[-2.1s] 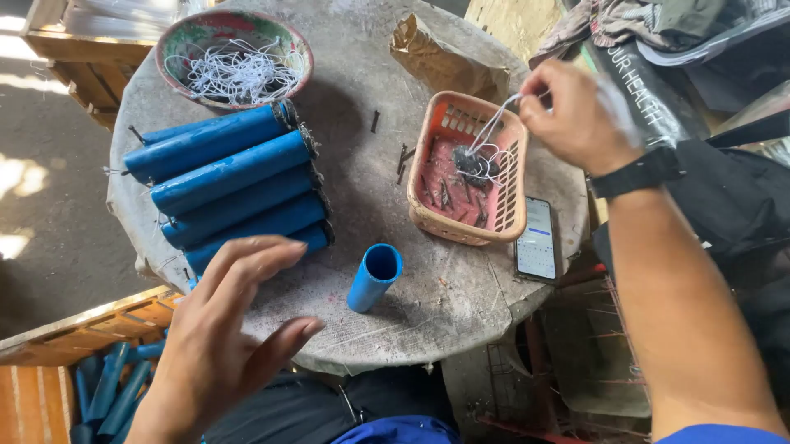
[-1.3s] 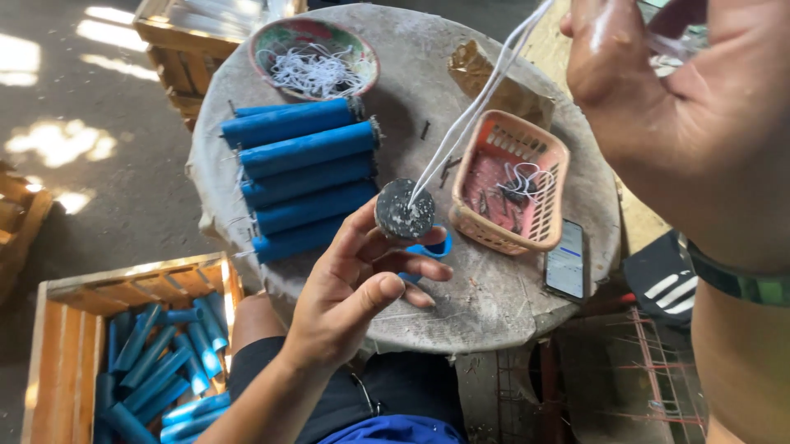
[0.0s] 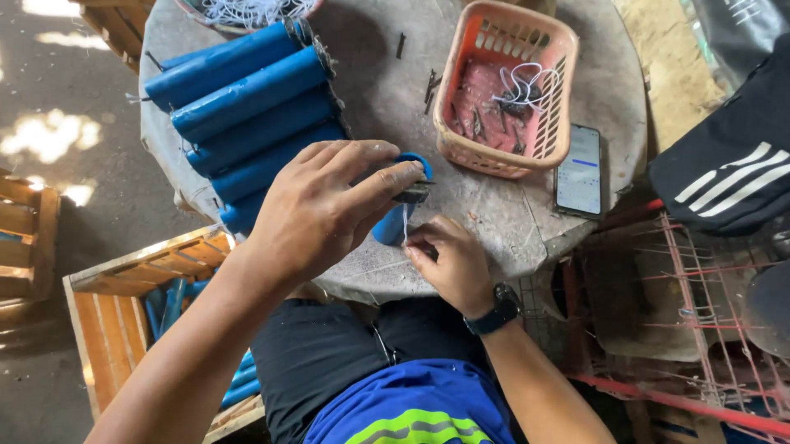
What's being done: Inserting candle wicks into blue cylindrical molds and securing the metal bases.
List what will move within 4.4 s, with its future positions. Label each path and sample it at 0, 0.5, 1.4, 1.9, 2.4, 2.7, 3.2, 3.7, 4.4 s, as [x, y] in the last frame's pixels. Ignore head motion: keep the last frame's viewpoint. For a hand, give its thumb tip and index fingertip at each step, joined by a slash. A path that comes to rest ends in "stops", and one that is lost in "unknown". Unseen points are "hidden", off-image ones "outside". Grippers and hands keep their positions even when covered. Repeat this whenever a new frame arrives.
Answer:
round dark metal base: [413, 192] [399, 203] [317, 134] [306, 142] [314, 160] [296, 151] [340, 169] [366, 175] [415, 149]
white wick string: [406, 224] [399, 231] [384, 183] [385, 187] [397, 196] [373, 191] [394, 189] [373, 208] [385, 210]
left hand: [403, 192]/[417, 169] [390, 204]/[404, 184] [293, 169]/[320, 74] [279, 183]/[313, 94] [296, 189]/[313, 113] [282, 181]/[301, 109] [331, 174]/[331, 136] [356, 185]/[370, 135] [403, 161]/[409, 119]
right hand: [409, 247]/[408, 243] [401, 247]/[406, 242] [395, 164]/[404, 158] [409, 183]/[406, 176] [417, 189]/[408, 186] [407, 214]/[399, 199] [394, 226]/[396, 195] [419, 199]/[386, 152] [406, 176]/[414, 165]

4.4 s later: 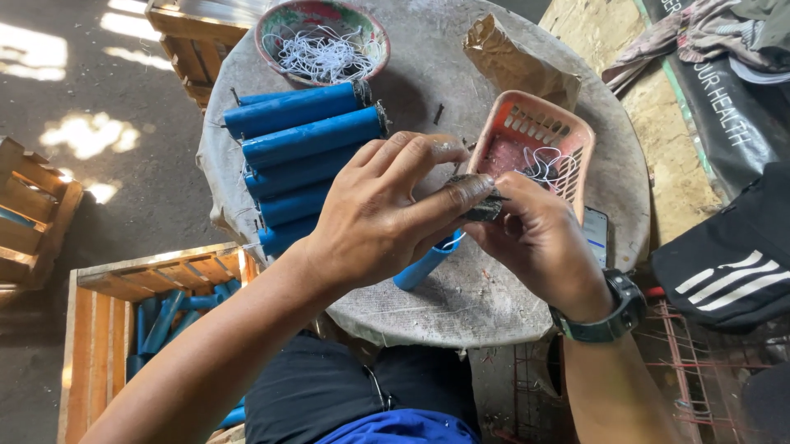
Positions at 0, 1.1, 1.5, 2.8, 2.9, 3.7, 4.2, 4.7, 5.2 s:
blue cylindrical mold: [423, 261] [423, 261] [428, 264] [516, 233] [513, 235] [476, 271] [453, 275] [466, 316] [467, 294]
round dark metal base: [479, 203] [449, 234] [452, 234] hidden hidden hidden hidden hidden hidden
left hand: [476, 211]/[486, 180] [445, 249]/[463, 218] [452, 252]/[464, 211] [432, 268]/[463, 259] [448, 274]/[483, 256] [465, 256]/[457, 262] [492, 226]/[481, 238] [534, 273]/[534, 272] [471, 257]/[481, 261]
right hand: [463, 224]/[468, 216] [452, 264]/[464, 217] [451, 262]/[472, 213] [551, 209]/[524, 198] [549, 211]/[520, 200] [513, 261]/[488, 247] [496, 311]/[480, 270] [517, 311]/[486, 284] [524, 282]/[520, 267]

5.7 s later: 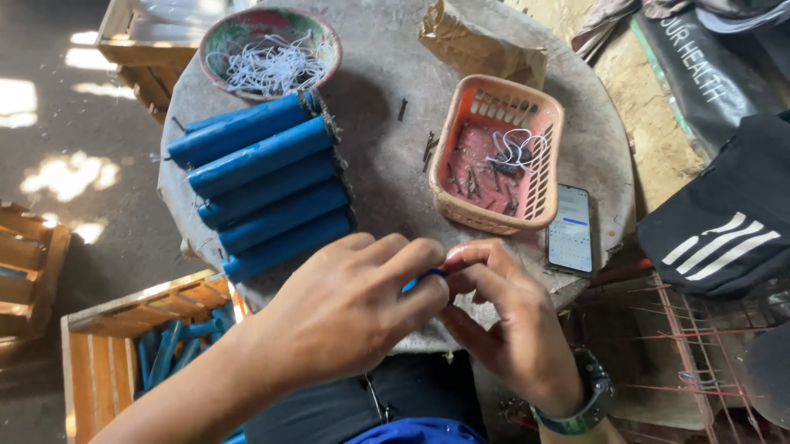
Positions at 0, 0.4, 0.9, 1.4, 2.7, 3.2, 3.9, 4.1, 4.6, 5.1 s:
blue cylindrical mold: [420, 282] [452, 298] [465, 285] [435, 308] [395, 259] [427, 246] [430, 236] [430, 236] [442, 258] [445, 259]
round dark metal base: hidden hidden [420, 279] hidden [378, 285] hidden hidden hidden hidden hidden
white wick string: hidden hidden hidden hidden [416, 230] [439, 229] [442, 229] [439, 231] [444, 233] [448, 232]
left hand: [434, 296]/[426, 294] [475, 267]/[490, 257] [472, 150]/[465, 153] [468, 147]/[467, 145] [353, 240]/[328, 261] [399, 264]/[397, 271] [412, 266]/[408, 274] [412, 268]/[409, 276] [406, 262]/[404, 273] [415, 266]/[412, 273]
right hand: [440, 302]/[441, 290] [465, 296]/[468, 296] [505, 301]/[508, 312] [503, 312]/[494, 313] [412, 238]/[422, 242] [433, 237]/[445, 242] [437, 240]/[449, 247] [434, 246]/[448, 249] [438, 246]/[454, 252] [441, 248]/[457, 253]

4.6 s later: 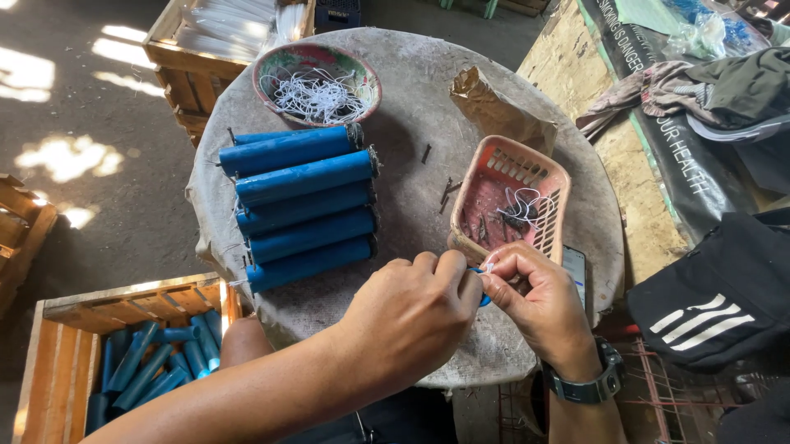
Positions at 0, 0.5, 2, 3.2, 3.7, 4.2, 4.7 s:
blue cylindrical mold: [481, 291] [484, 292] hidden [472, 284] [469, 279] [467, 282] [476, 293]
left hand: [456, 290]/[451, 299] [462, 295]/[458, 301] [472, 296]/[470, 296] [445, 292]/[439, 311] [451, 304]/[439, 311] [454, 310]/[443, 319] [453, 313]/[447, 322]
right hand: [482, 280]/[491, 288] [485, 282]/[493, 289] [485, 275]/[499, 288] [470, 302]/[480, 279] [469, 297]/[479, 265] [468, 300]/[483, 263] [464, 311]/[475, 266]

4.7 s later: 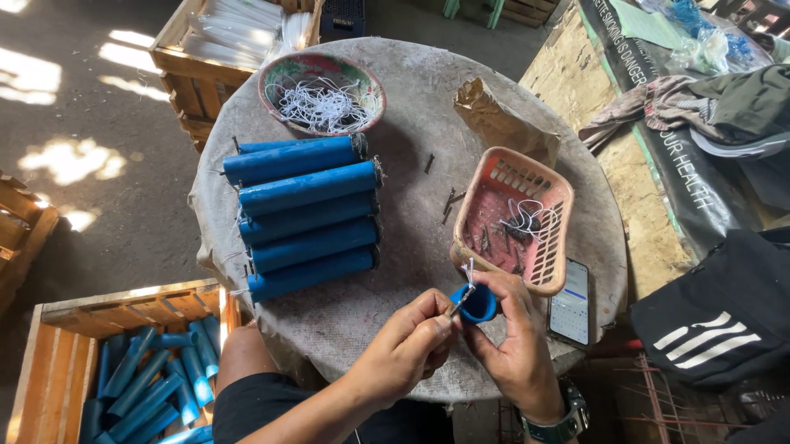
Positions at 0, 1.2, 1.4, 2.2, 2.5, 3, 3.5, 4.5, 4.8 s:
blue cylindrical mold: [473, 303] [479, 327] [479, 327] [479, 327] [479, 327] [479, 327] [473, 326] [470, 339] [467, 340]
white wick string: [469, 276] [491, 288] [497, 295] [500, 302] [503, 302] [494, 302] [483, 291] [477, 328] [475, 339]
dark metal nail: [459, 303] [467, 300] [467, 295] hidden hidden hidden [483, 314] [480, 338] [483, 347]
left hand: [449, 324]/[443, 332] [443, 305]/[438, 314] [446, 281]/[425, 303] [479, 281]/[471, 302] [475, 277]/[471, 305] [471, 281]/[472, 312] [467, 284]/[447, 316] [454, 339]/[430, 347] [454, 357]/[439, 353]
right hand: [460, 321]/[472, 276] [489, 320]/[489, 296] [496, 301]/[484, 294] [488, 301]/[490, 302] [492, 304]/[491, 304] [482, 301]/[483, 302] [478, 344]/[474, 299] [460, 361]/[468, 316] [463, 365]/[467, 320]

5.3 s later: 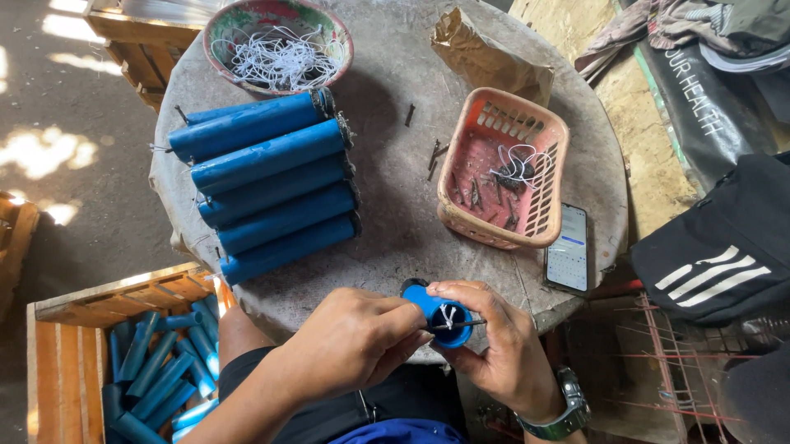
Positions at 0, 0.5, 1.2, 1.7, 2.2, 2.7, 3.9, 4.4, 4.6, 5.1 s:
blue cylindrical mold: [439, 314] [442, 320] [459, 280] [421, 287] [400, 292] [401, 293] [419, 292] [422, 289] [429, 287] [412, 276]
round dark metal base: [413, 290] [417, 292] [391, 284] [378, 291] [366, 291] [370, 287] [436, 266] [439, 261] [442, 258] [382, 269]
left hand: [426, 335]/[401, 336] [431, 341]/[415, 338] [398, 313]/[397, 258] [388, 316]/[373, 281] [382, 314]/[366, 275] [390, 316]/[368, 267] [408, 278]/[418, 252] [414, 248]/[419, 252] [412, 254]/[418, 251] [386, 294]/[396, 233]
right hand: [435, 343]/[440, 294] [437, 350]/[445, 301] [518, 278]/[493, 268] [422, 335]/[439, 300] [387, 314]/[390, 278] [384, 315]/[392, 270] [435, 293]/[429, 244] [438, 290]/[436, 240] [446, 283]/[433, 230] [378, 299]/[389, 234]

